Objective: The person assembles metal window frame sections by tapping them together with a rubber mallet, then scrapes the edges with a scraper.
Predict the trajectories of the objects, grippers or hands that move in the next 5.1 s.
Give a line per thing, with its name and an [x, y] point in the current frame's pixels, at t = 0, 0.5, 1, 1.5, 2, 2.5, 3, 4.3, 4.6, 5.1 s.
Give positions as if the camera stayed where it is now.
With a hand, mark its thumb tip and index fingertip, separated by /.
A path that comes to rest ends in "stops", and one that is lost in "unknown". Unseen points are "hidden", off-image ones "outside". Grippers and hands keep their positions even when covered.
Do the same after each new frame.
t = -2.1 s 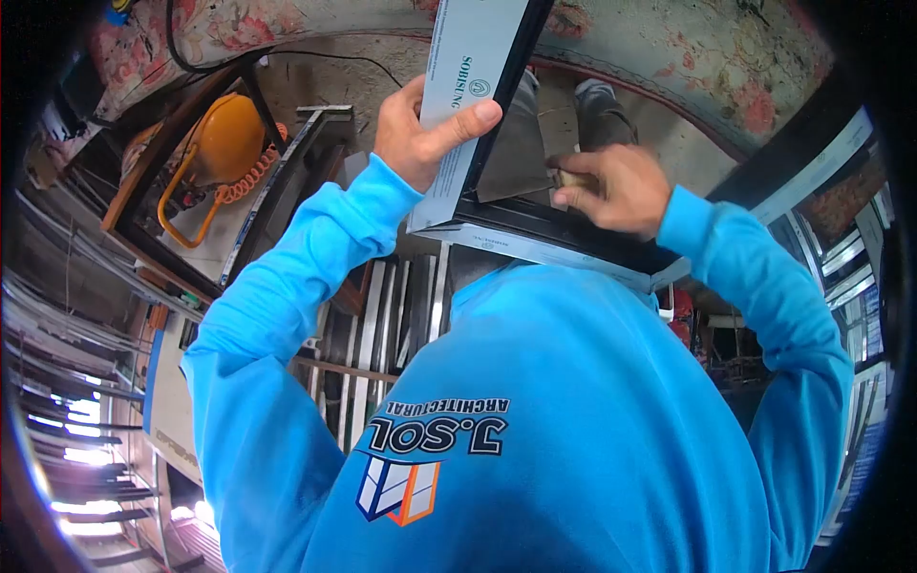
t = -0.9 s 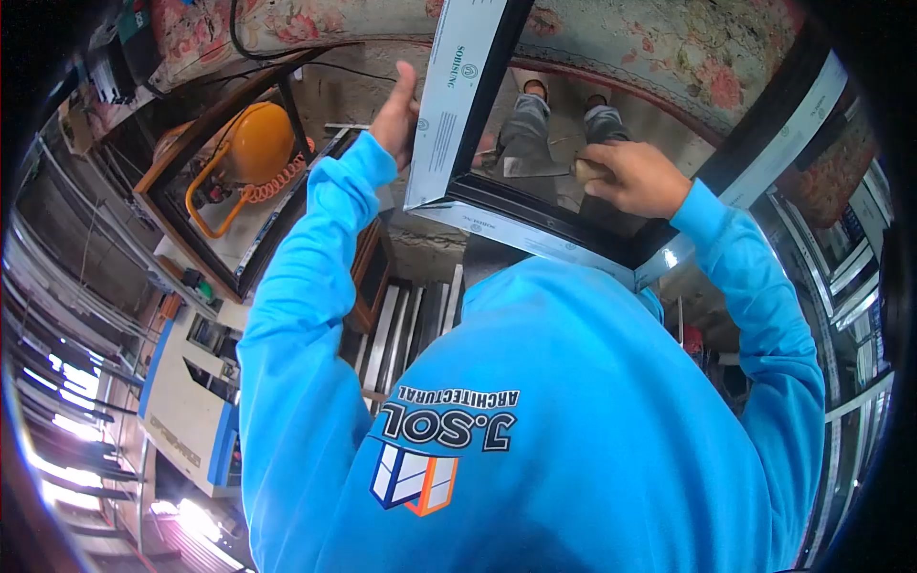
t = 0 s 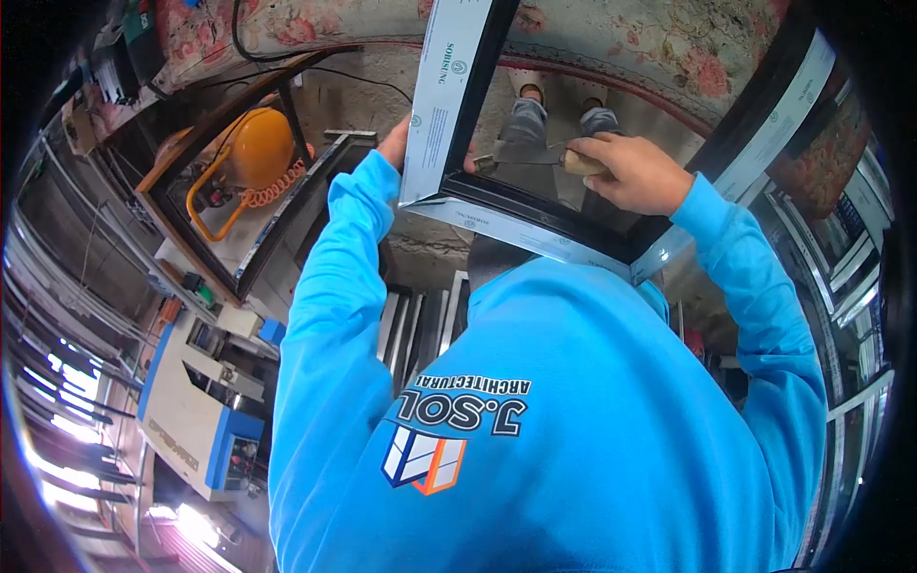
rectangular metal window frame with protective film: [461, 64] [461, 61] [459, 58] [460, 55] [462, 48] [459, 50] [462, 37] [457, 26] [457, 37] [466, 39]
scraper with wooden handle: [565, 162] [562, 158] [517, 192] [517, 177] [509, 188] [520, 192] [515, 178] [537, 199] [531, 210] [498, 227]
left hand: [431, 107]/[467, 127] [389, 108]/[430, 118] [475, 102]/[454, 77] [475, 96]/[460, 85] [479, 94]/[460, 85] [476, 89]/[459, 81] [475, 83]/[460, 79] [411, 189]/[397, 178] [415, 192]/[405, 178] [418, 191]/[409, 174]
right hand: [595, 183]/[576, 146] [594, 181]/[571, 143] [539, 200]/[511, 175] [535, 178]/[511, 162] [526, 202]/[512, 182] [532, 192]/[517, 189] [527, 193]/[513, 174] [561, 218]/[535, 182] [551, 226]/[528, 190] [508, 249]/[496, 209]

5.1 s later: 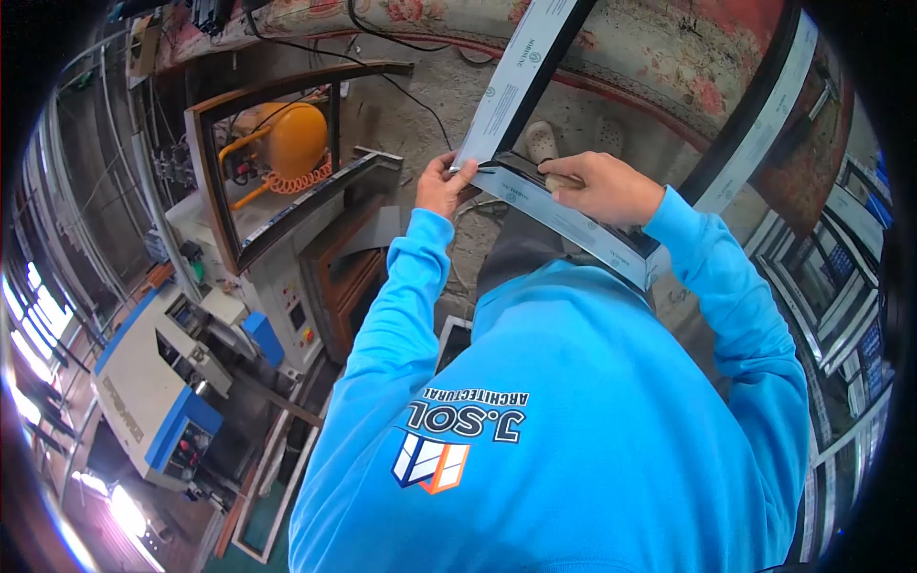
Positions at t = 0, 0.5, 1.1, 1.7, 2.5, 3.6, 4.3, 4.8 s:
rectangular metal window frame with protective film: [542, 43] [556, 16] [560, 11] outside outside outside stops
scraper with wooden handle: [549, 180] [581, 191] [621, 207] [674, 227] [781, 125] [686, 270] [543, 213] [563, 275]
rubber mallet with metal shaft: [812, 115] [812, 115] [812, 115] [812, 115] [812, 115] [704, 221] [502, 328] [523, 293]
left hand: [470, 161]/[459, 154] [440, 165]/[461, 160] [460, 161]/[468, 150] [481, 154]/[472, 133] [567, 112]/[531, 78] [607, 270]/[661, 270] [516, 228]/[554, 224] [541, 285]/[566, 277]
right hand: [558, 194]/[546, 170] [584, 202]/[578, 183] [620, 225]/[623, 191] [657, 240]/[682, 237] [770, 135]/[788, 141] [647, 275]/[663, 235] [488, 345]/[509, 316] [511, 302]/[522, 288]

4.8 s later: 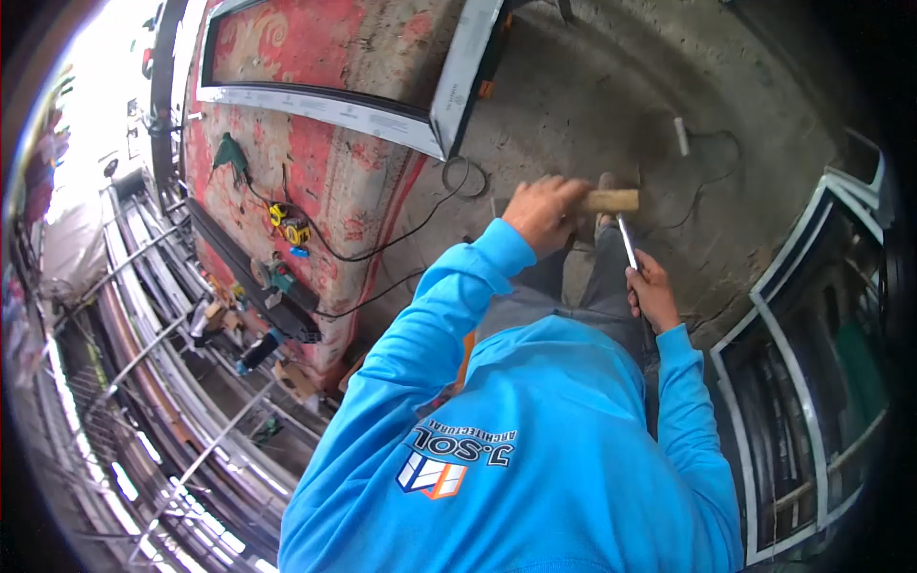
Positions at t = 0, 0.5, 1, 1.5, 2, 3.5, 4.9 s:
scraper with wooden handle: [576, 202] [535, 157] [532, 145] [522, 135] [516, 131] [504, 227] [518, 241]
rubber mallet with metal shaft: [630, 255] [654, 251] [658, 249] [661, 233] [666, 180] [619, 261] [606, 239]
left hand: [578, 231]/[580, 199] [541, 166]/[548, 149] [537, 152]/[538, 138] [527, 146]/[527, 132] [524, 143]/[523, 127] [500, 238]/[519, 226] [523, 249]/[532, 237]
right hand: [628, 275]/[632, 254] [648, 268]/[652, 252] [652, 268]/[657, 248] [656, 259]/[656, 241] [656, 209]/[638, 220] [617, 272]/[609, 286] [604, 255]/[595, 266]

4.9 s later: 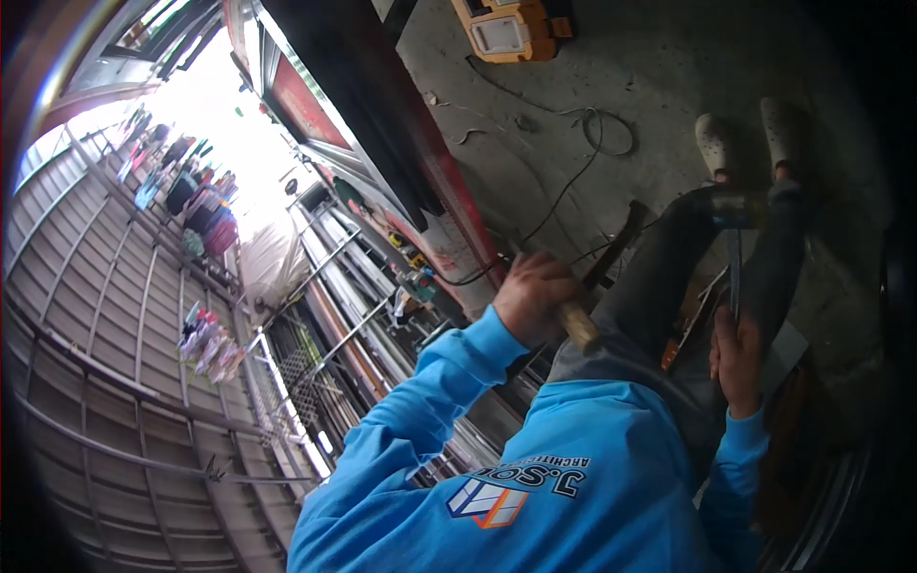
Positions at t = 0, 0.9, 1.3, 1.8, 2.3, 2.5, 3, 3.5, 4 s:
scraper with wooden handle: [559, 305] [537, 220] [523, 198] [525, 198] [523, 180] [524, 175] [515, 183] [505, 193] [509, 241]
rubber mallet with metal shaft: [735, 272] [744, 297] [745, 320] [750, 314] [748, 302] [738, 291] [650, 257] [636, 278] [725, 322]
left hand: [571, 315]/[582, 297] [580, 245]/[557, 199] [552, 210]/[551, 183] [552, 211]/[546, 183] [535, 191]/[547, 165] [531, 189]/[540, 157] [520, 197]/[538, 162] [504, 205]/[522, 173] [521, 250]/[531, 227]
right hand: [723, 310]/[715, 320] [726, 340]/[732, 362] [722, 361]/[728, 381] [727, 354]/[733, 372] [737, 342]/[736, 366] [735, 329]/[716, 362] [657, 291]/[644, 330] [663, 342]/[656, 354] [718, 351]/[703, 378]

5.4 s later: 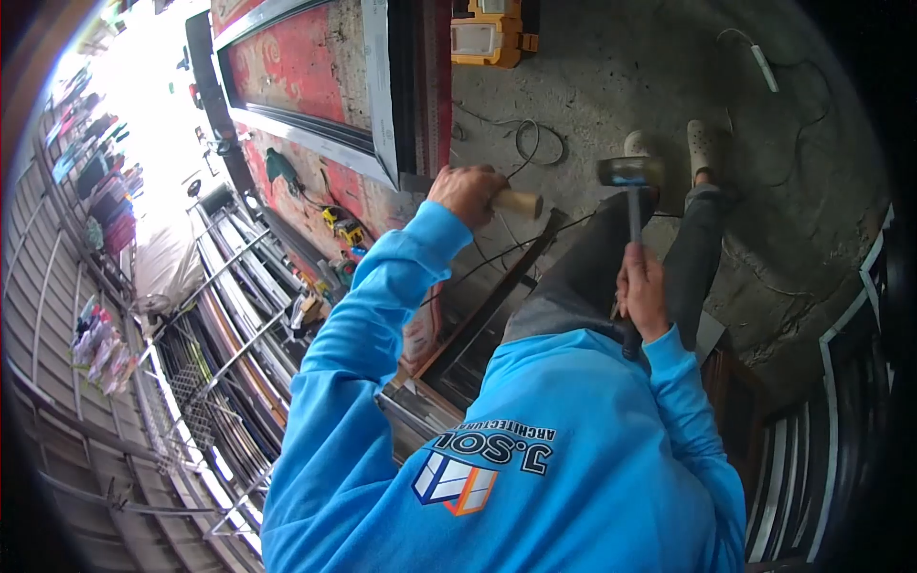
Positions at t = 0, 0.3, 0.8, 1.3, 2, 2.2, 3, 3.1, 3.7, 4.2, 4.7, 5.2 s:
rectangular metal window frame with protective film: [305, 136] [305, 136] [305, 136] [305, 136] [305, 136] [305, 136] [305, 136] [305, 136] [286, 132] [229, 159] [166, 92] [165, 115]
scraper with wooden handle: [480, 195] [492, 216] [480, 208] [478, 204] [457, 257] [468, 295] [516, 270] [521, 271] [655, 284] [506, 348] [347, 415] [136, 397]
rubber mallet with metal shaft: [635, 229] [689, 226] [648, 237] [674, 262] [610, 240] [531, 166] [257, 111] stops
left hand: [486, 202]/[501, 186] [497, 229]/[517, 212] [484, 220]/[505, 201] [477, 214]/[498, 196] [467, 270]/[486, 248] [476, 298]/[485, 277] [524, 272]/[518, 244] [535, 261]/[528, 223] [383, 178]/[373, 138] [302, 238]/[288, 188] [83, 145]/[140, 91] [66, 180]/[138, 122]
right hand: [634, 243]/[625, 271] [688, 246]/[673, 274] [652, 256]/[647, 287] [648, 283]/[636, 302] [601, 264]/[619, 265] [556, 219]/[546, 173] [474, 293]/[493, 250] [484, 293]/[501, 248] [653, 353]/[675, 293] [499, 423]/[546, 361] [383, 484]/[400, 443] [197, 459]/[133, 427]

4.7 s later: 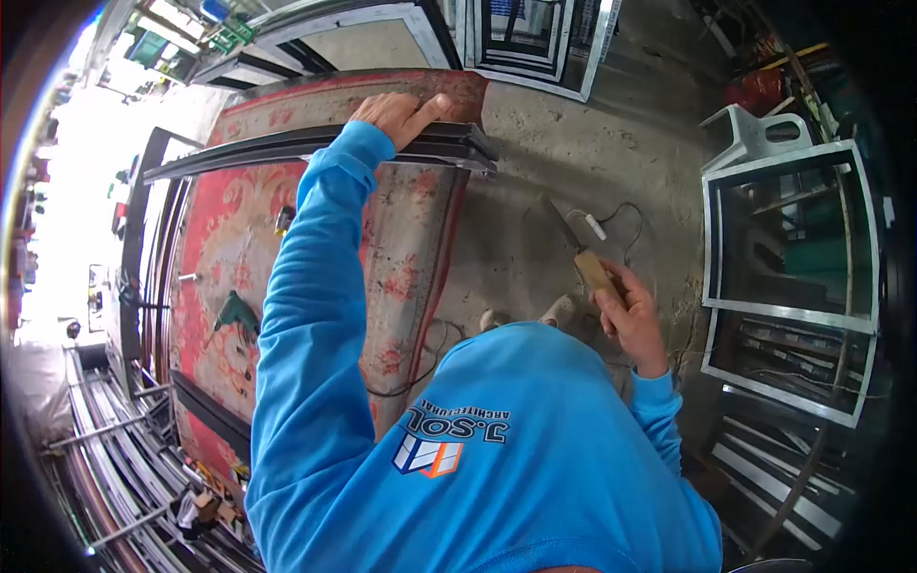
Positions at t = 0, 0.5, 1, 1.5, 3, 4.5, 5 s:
rectangular metal window frame with protective film: [301, 145] [290, 160] [296, 159] [293, 146] [302, 125] [302, 129] [293, 137]
scraper with wooden handle: [583, 258] [536, 205] [519, 200] [517, 182] [518, 131] [495, 121] [487, 129]
left hand: [448, 114]/[410, 127] [436, 108]/[407, 139] [438, 108]/[410, 142] [428, 85]/[410, 131] [456, 82]/[427, 108] [458, 97]/[430, 110] [418, 135]/[408, 117]
right hand: [601, 293]/[598, 263] [563, 246]/[554, 203] [543, 241]/[537, 200] [537, 217]/[536, 179] [539, 156]/[537, 124] [520, 136]/[513, 110] [522, 145]/[506, 118]

